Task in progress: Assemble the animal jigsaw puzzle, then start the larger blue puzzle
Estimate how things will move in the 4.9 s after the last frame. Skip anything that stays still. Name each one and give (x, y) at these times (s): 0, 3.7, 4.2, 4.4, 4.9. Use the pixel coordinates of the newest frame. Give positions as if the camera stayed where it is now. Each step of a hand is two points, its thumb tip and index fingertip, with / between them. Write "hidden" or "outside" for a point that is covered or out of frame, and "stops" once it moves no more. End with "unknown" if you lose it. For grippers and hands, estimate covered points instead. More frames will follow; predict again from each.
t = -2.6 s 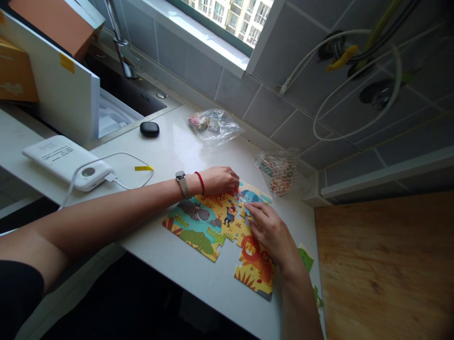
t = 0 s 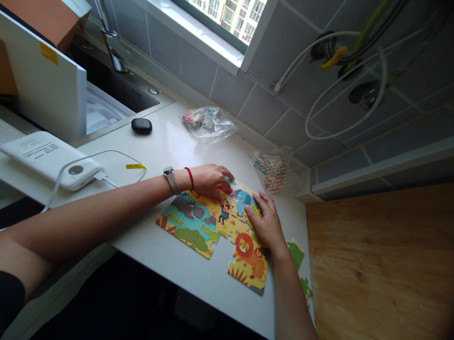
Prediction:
yellow jigsaw piece: (256, 210) (276, 212) stops
right hand: (247, 206)/(252, 195) (250, 246)/(249, 228) (251, 245)/(248, 229) stops

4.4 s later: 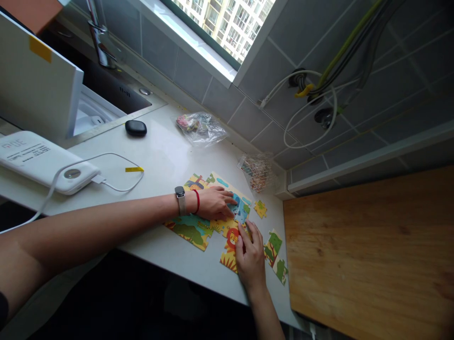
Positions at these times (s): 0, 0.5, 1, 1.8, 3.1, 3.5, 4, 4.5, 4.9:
left hand: (226, 218)/(232, 219) (228, 224)/(237, 216) (230, 223)/(235, 215) (236, 247)/(244, 219) (215, 256)/(229, 231) (217, 235)/(224, 221) (217, 228)/(223, 213) (219, 229)/(226, 213) (235, 220)/(239, 200)
right hand: (241, 238)/(237, 223) (239, 238)/(237, 222) (236, 234)/(235, 221) (237, 232)/(235, 215) (239, 238)/(236, 222) (254, 252)/(249, 237) (298, 277)/(292, 267) (287, 288)/(286, 296) (285, 287)/(285, 295)

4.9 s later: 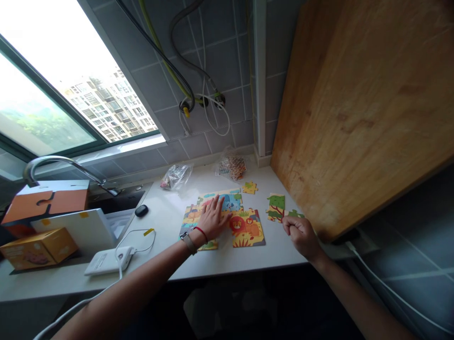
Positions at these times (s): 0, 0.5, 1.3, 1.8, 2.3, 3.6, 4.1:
yellow jigsaw piece: (249, 188) (250, 188) (232, 218) (220, 239) (222, 239) (227, 242) (227, 242)
left hand: (229, 213)/(225, 197) (246, 193)/(252, 184) (227, 224)/(234, 213) (219, 244)/(224, 238) (221, 248)/(225, 239) (273, 221)/(283, 193) (272, 221)/(282, 195)
right hand: (289, 230)/(293, 236) (287, 228)/(290, 234) (285, 227)/(287, 233) (284, 228)/(285, 234) (285, 227)/(285, 234) (279, 233)/(282, 240) (279, 233)/(282, 240)

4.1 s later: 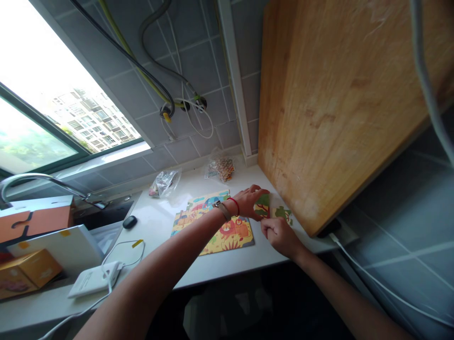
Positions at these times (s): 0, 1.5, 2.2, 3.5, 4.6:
green treetop jigsaw piece: (263, 200) (255, 195) (257, 196) (236, 194) (235, 193)
left hand: (261, 220)/(269, 193) (254, 217)/(260, 191) (253, 203)/(258, 185) (226, 193)/(229, 193) (253, 219)/(261, 199)

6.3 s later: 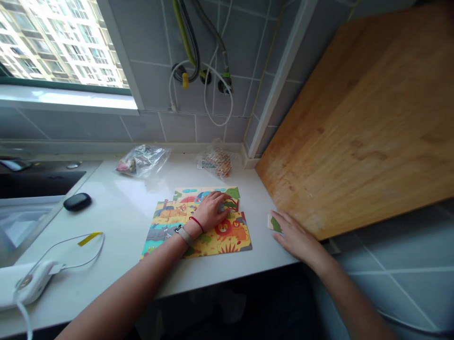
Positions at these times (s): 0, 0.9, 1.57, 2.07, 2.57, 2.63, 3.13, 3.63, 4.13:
green foliage corner jigsaw piece: (275, 224) (265, 220) (193, 182) (164, 192) (167, 195) (166, 195) (165, 196) (168, 194) (168, 194)
left hand: (227, 209)/(231, 198) (231, 213)/(233, 209) (230, 211)/(234, 203) unknown
right hand: (275, 233)/(268, 214) (262, 224)/(263, 216) (196, 179)/(199, 178) (163, 186)/(168, 185) (168, 190)/(170, 189) (168, 191)/(169, 190) (169, 194)/(158, 193) (172, 195)/(164, 184) (170, 193)/(177, 175)

